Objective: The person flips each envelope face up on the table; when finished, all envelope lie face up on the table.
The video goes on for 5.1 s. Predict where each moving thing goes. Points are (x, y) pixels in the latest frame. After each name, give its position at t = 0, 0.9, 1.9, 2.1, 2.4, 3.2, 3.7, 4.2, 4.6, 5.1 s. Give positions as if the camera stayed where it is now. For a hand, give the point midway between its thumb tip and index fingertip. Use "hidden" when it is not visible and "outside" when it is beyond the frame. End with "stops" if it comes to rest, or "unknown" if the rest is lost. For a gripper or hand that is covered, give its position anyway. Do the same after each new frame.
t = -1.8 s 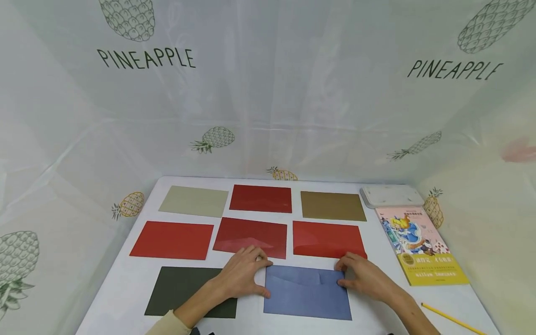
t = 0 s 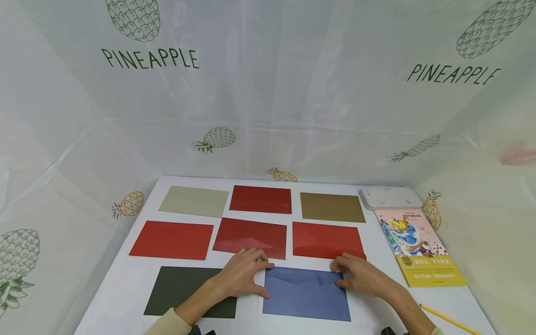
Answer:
left hand: (274, 288) (262, 281) (245, 268) (224, 259) (196, 258) (171, 266) (164, 275) (165, 276) (165, 274) (162, 269)
right hand: (337, 284) (337, 285) (305, 278) (280, 279) (256, 286) (242, 294) stops

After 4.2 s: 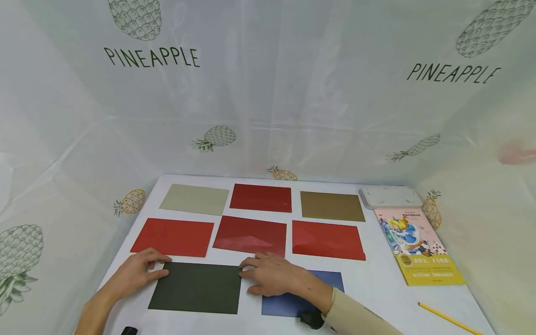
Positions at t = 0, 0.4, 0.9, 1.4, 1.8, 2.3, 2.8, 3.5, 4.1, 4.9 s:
dark green envelope: (197, 288) (197, 287) (198, 287) (196, 285) (195, 284) (200, 285) (200, 282) (205, 264) (211, 270) (211, 283)
left hand: (166, 273) (166, 270) (163, 266) (159, 262) (157, 260) (158, 265) (157, 265) (156, 264) (168, 269) (174, 271)
right hand: (243, 290) (243, 290) (244, 289) (244, 289) (240, 296) (235, 303) (238, 304) (243, 271) (246, 265) (244, 269)

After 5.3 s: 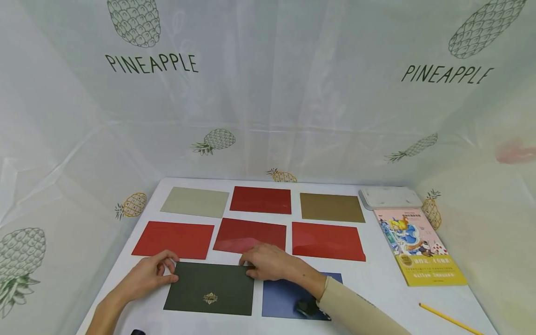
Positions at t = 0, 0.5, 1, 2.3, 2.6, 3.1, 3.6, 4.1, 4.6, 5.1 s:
left hand: (175, 276) (177, 275) (177, 276) (150, 248) (147, 248) (147, 250) (144, 250) (142, 252) stops
right hand: (243, 274) (243, 275) (244, 277) (222, 240) (218, 242) (219, 243) (211, 248) (207, 251) (206, 252) (204, 254)

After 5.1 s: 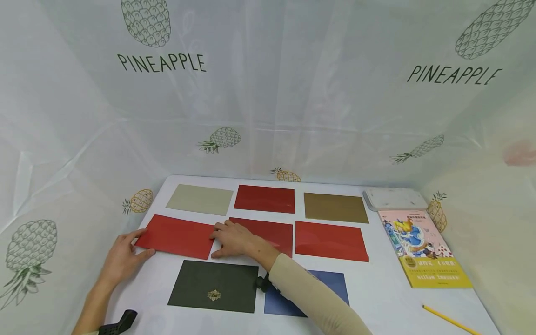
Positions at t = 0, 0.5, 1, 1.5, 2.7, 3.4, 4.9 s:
left hand: (145, 245) (141, 240) (139, 236) (131, 227) (149, 227) (153, 229) (153, 228)
right hand: (209, 251) (206, 252) (202, 253) (203, 236) (215, 225) stops

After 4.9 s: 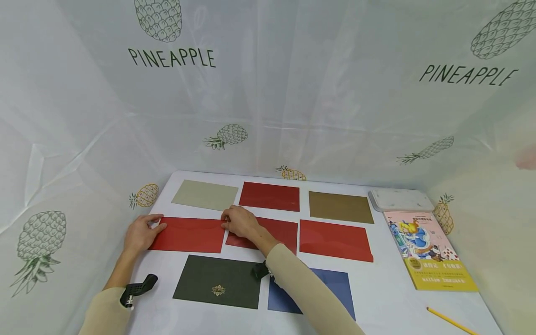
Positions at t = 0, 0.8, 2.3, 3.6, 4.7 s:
left hand: (159, 223) (159, 223) (171, 203) (164, 200) (160, 193)
right hand: (220, 225) (221, 225) (230, 211) (227, 212) (228, 192)

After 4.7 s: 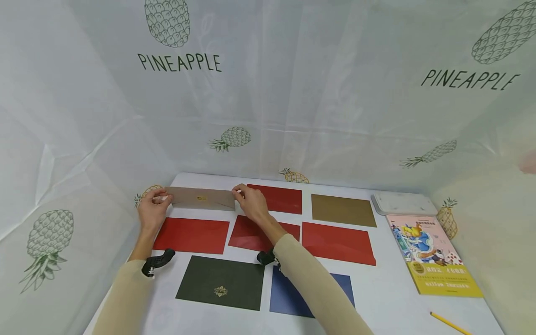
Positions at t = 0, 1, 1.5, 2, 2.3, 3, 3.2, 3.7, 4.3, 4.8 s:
left hand: (165, 194) (175, 202) (174, 206) (174, 206) (174, 206) (174, 206) (174, 206) (196, 196) (288, 207) (313, 215)
right hand: (232, 193) (232, 206) (232, 212) (232, 213) (232, 213) (232, 214) (232, 215) (250, 208) (344, 212) (371, 223)

